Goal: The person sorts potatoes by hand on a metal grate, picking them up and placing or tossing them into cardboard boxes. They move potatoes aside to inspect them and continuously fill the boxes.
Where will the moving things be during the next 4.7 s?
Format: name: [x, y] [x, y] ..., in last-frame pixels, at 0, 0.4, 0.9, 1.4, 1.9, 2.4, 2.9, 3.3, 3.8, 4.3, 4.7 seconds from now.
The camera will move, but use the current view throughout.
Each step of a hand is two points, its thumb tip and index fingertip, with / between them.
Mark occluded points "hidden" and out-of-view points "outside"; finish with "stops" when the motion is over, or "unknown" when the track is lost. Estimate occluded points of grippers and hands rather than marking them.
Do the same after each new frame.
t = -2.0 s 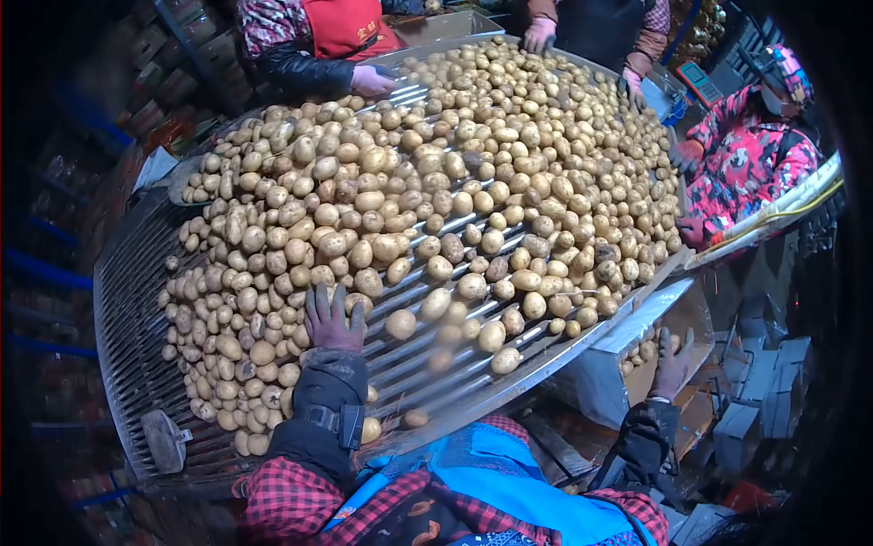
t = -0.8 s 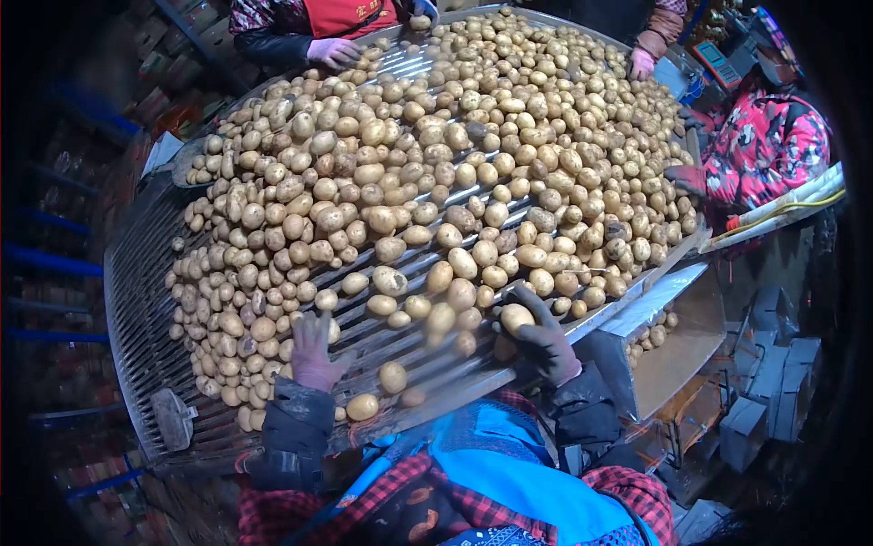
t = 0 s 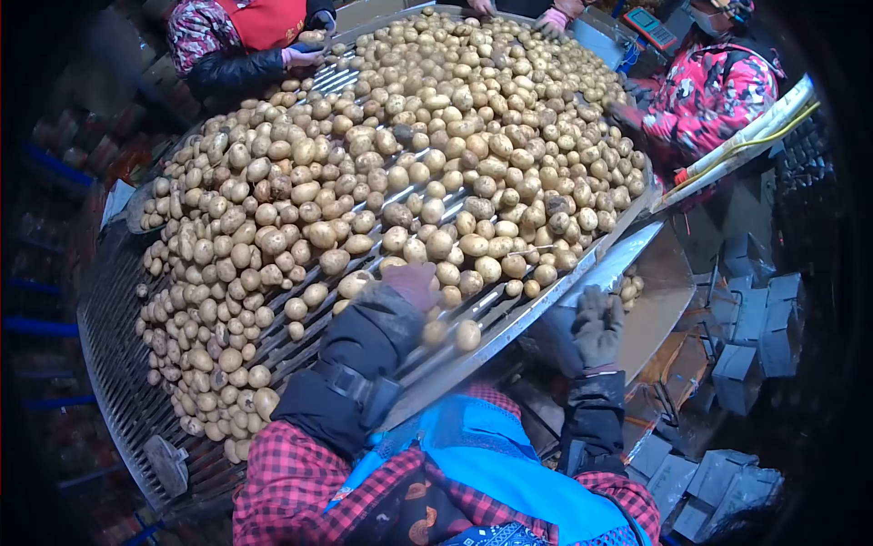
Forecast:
large tan potato: [390, 301] [383, 304] [446, 333] hidden hidden hidden hidden hidden hidden hidden hidden
round yellow potato: hidden hidden hidden [393, 319] [416, 338] [440, 358] hidden hidden hidden hidden hidden
oval yellow potato: hidden [355, 284] [355, 284] [355, 284] [355, 284] [355, 284] [370, 286] [385, 327] [353, 362] [357, 353] [384, 351]
oval tan potato: hidden hidden [391, 269] [391, 269] [391, 269] [391, 269] [391, 269] [395, 238] [379, 297] [422, 351] [429, 385]
left hand: [441, 303]/[435, 275] [368, 282]/[394, 295] [372, 339]/[375, 312] [371, 319]/[367, 293] [411, 322]/[404, 293] [431, 362]/[418, 314] [380, 297]/[365, 268] [378, 332]/[388, 307] [331, 347]/[359, 334] [326, 332]/[361, 324] [378, 339]/[392, 318]
right hand: [619, 306]/[601, 288] [511, 287]/[481, 282] [461, 306]/[430, 307] [636, 300]/[633, 296] [550, 283]/[533, 271] [433, 364]/[422, 328] [620, 300]/[632, 289] [401, 262]/[390, 244] [389, 308]/[373, 282] [451, 319]/[399, 318] [423, 355]/[398, 348]

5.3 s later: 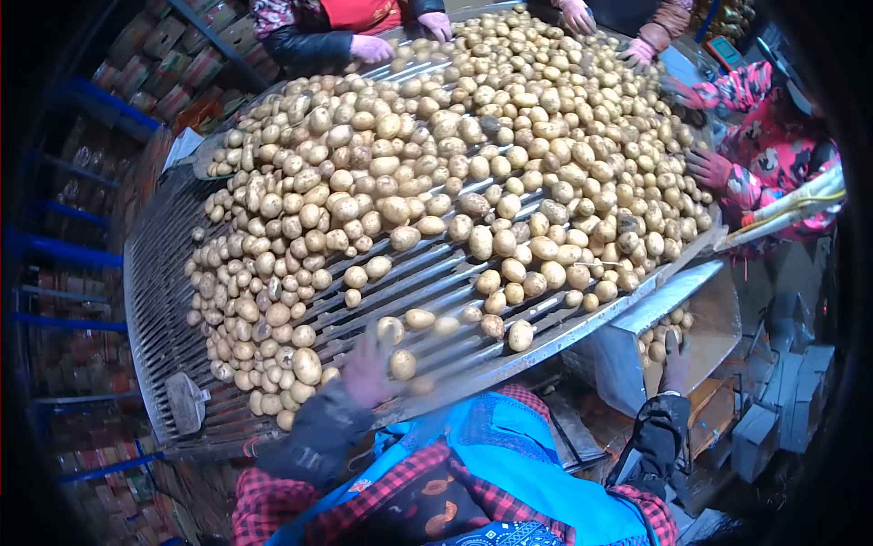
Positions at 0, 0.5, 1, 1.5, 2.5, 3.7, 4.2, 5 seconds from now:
small tan potato: [492, 326] [497, 323] [502, 320] [563, 374] hidden [584, 431] [613, 449] [627, 428]
left hand: [414, 384]/[388, 326] [438, 361]/[412, 304] [331, 392]/[285, 352] [413, 338]/[415, 290] [483, 324]/[493, 289] [479, 363]/[502, 332] [442, 346]/[460, 313] [436, 340]/[446, 313]
right hand: [671, 331]/[681, 324] [486, 323]/[484, 300] [501, 324]/[497, 304] [559, 369]/[555, 353] [521, 384]/[507, 380] [576, 439]/[578, 424] [614, 450]/[614, 445] [650, 424]/[643, 412]

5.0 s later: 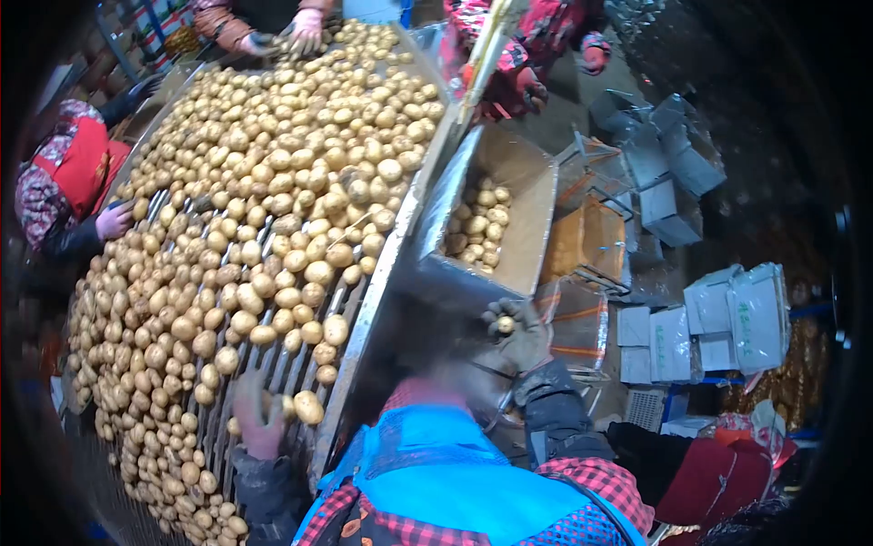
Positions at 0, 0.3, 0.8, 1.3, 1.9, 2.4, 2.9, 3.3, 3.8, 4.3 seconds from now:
small tan potato: [505, 325] [527, 347] [550, 293] hidden hidden hidden hidden hidden hidden hidden
large pale oval potato: [308, 407] [308, 407] [308, 407] [308, 407] [306, 403] [296, 406] [363, 352] [600, 311] hidden hidden
left hand: [273, 401]/[257, 376] [253, 397]/[233, 375] [252, 407]/[233, 386] [251, 406]/[231, 384] [311, 421]/[261, 390] [294, 361]/[244, 333] [358, 388]/[315, 327] [214, 425]/[182, 414] [280, 414]/[231, 392] [234, 398]/[251, 354]
right hand: [520, 304]/[505, 301] [514, 350]/[513, 345] [548, 279]/[548, 285] [601, 231]/[586, 224] [344, 391]/[327, 391] [340, 371]/[326, 382] [383, 323]/[350, 333] [596, 308]/[606, 298] [349, 398]/[339, 392] [334, 375]/[326, 374]

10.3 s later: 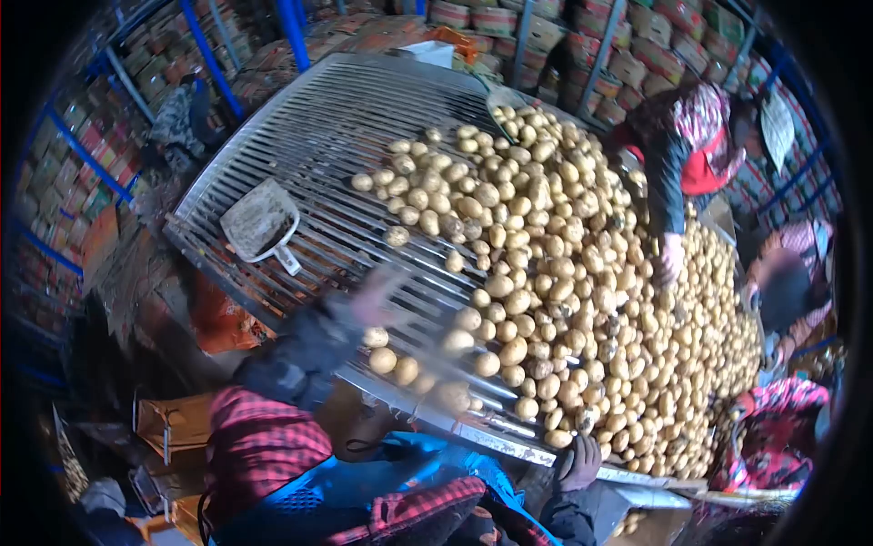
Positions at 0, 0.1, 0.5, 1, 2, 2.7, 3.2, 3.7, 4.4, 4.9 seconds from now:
left hand: [407, 320]/[411, 273] [374, 331]/[371, 281] [484, 421]/[510, 352] [535, 361]/[544, 318] [598, 460]/[631, 445] [535, 298]/[540, 277] [535, 330]/[548, 302] [534, 330]/[546, 304] [532, 327]/[544, 301] [539, 330]/[544, 300]
right hand: [570, 453]/[579, 437] [570, 452]/[579, 437] [569, 451]/[580, 436] [568, 453]/[584, 439] [611, 462]/[623, 443] [631, 542]/[631, 531] [604, 431]/[629, 405] [637, 357]/[664, 342] [585, 303]/[600, 280] [630, 332]/[637, 317]

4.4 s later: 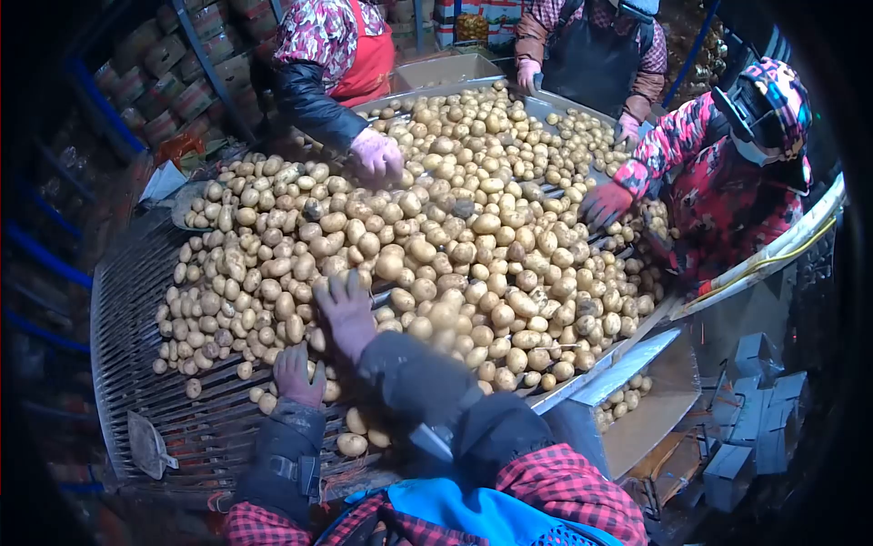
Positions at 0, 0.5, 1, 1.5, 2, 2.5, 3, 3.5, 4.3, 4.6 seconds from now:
large round yellow potato: hidden [378, 283] [377, 304] [423, 382] [438, 429] [448, 414] hidden hidden hidden hidden
left hand: [318, 368]/[303, 343] [323, 366]/[302, 344] [325, 367]/[303, 343] [346, 370]/[321, 344] [436, 406]/[434, 409] [445, 420]/[454, 395] [470, 444]/[468, 420] [325, 384]/[314, 367] [420, 362]/[412, 350] [440, 369]/[428, 335]
right hand: [330, 314]/[319, 286] [386, 302]/[381, 281] [375, 322]/[372, 284] [419, 405]/[426, 361] [438, 449]/[445, 399] [489, 412]/[455, 422] [485, 423]/[462, 426] [574, 406]/[595, 381] [506, 301]/[515, 267] [457, 325]/[467, 301]

